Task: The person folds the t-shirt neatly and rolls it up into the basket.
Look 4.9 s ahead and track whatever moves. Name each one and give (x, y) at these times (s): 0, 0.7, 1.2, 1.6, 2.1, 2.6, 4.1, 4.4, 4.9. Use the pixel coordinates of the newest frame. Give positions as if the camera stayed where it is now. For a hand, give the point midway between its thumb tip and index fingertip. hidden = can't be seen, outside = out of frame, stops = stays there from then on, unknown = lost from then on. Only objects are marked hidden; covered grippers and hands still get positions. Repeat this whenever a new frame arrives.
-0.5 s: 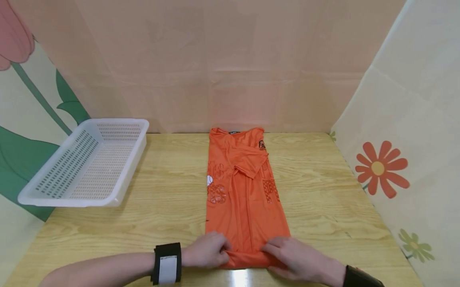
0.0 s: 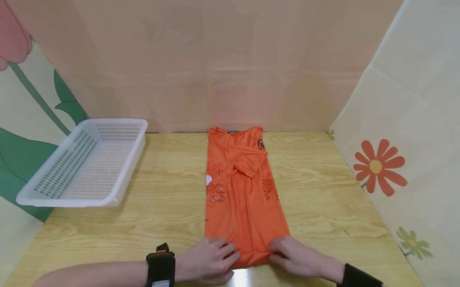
orange t-shirt: (244, 200) (243, 195) (243, 194) (242, 194) (242, 193) (241, 194) (240, 192) (240, 190) (241, 188)
left hand: (247, 263) (239, 254) (242, 251) (235, 253) (237, 246) (240, 248) (240, 239) (239, 236) (238, 236)
right hand: (282, 261) (278, 254) (282, 253) (279, 251) (278, 245) (278, 244) (277, 241) (277, 239) (282, 236)

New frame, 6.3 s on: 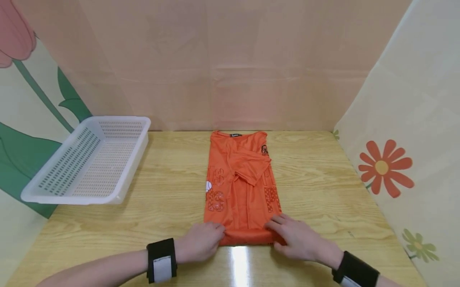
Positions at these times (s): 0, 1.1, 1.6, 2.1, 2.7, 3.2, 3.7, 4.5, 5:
left hand: (234, 240) (235, 232) (238, 230) (240, 232) (235, 234) (236, 234) (241, 227) (237, 221) (235, 220)
right hand: (279, 237) (278, 233) (276, 232) (276, 236) (276, 233) (275, 231) (274, 228) (272, 224) (274, 221)

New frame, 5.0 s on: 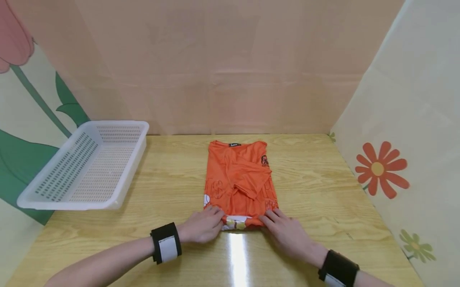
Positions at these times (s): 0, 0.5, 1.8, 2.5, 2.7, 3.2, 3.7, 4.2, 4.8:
orange t-shirt: (240, 187) (239, 185) (239, 181) (239, 180) (238, 178) (238, 177) stops
left hand: (234, 223) (234, 218) (239, 212) (235, 210) (235, 209) (237, 208) (240, 202) (240, 200) (241, 197)
right hand: (273, 224) (272, 220) (272, 212) (271, 211) (268, 208) (273, 207) (270, 206) (267, 200) (268, 200)

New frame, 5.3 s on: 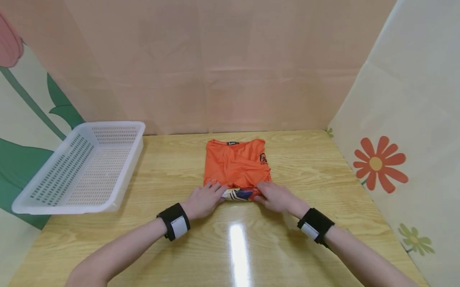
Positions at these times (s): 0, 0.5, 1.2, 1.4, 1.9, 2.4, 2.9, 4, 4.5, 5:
orange t-shirt: (236, 171) (237, 170) (237, 168) (237, 168) (234, 169) (233, 173) (233, 173) (232, 177) stops
right hand: (268, 196) (264, 190) (266, 189) (264, 188) (260, 186) (258, 188) (259, 188) (259, 192) stops

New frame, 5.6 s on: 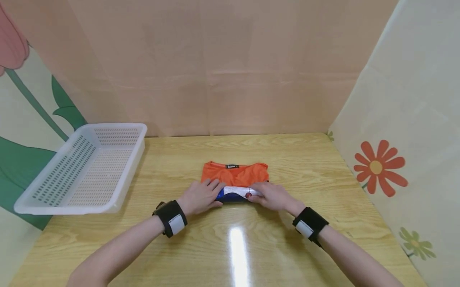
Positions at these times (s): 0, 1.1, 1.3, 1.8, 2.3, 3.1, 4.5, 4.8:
orange t-shirt: (235, 183) (234, 184) (234, 183) (233, 187) (235, 188) (235, 193) (234, 193) (231, 197)

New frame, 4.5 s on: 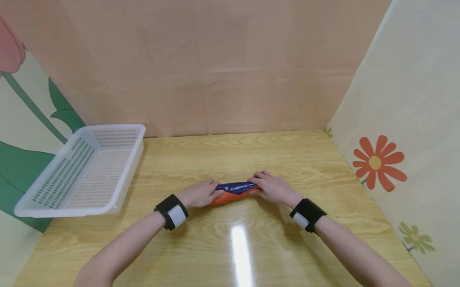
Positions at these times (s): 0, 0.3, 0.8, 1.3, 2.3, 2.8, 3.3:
orange t-shirt: (234, 192) (231, 196) (233, 195) (236, 198) (225, 189) (202, 179) (169, 164)
left hand: (234, 191) (232, 199) (235, 204) (243, 210) (237, 198) (214, 184) (178, 170)
right hand: (260, 188) (260, 187) (269, 177) (266, 178) (239, 166) (218, 154) (188, 137)

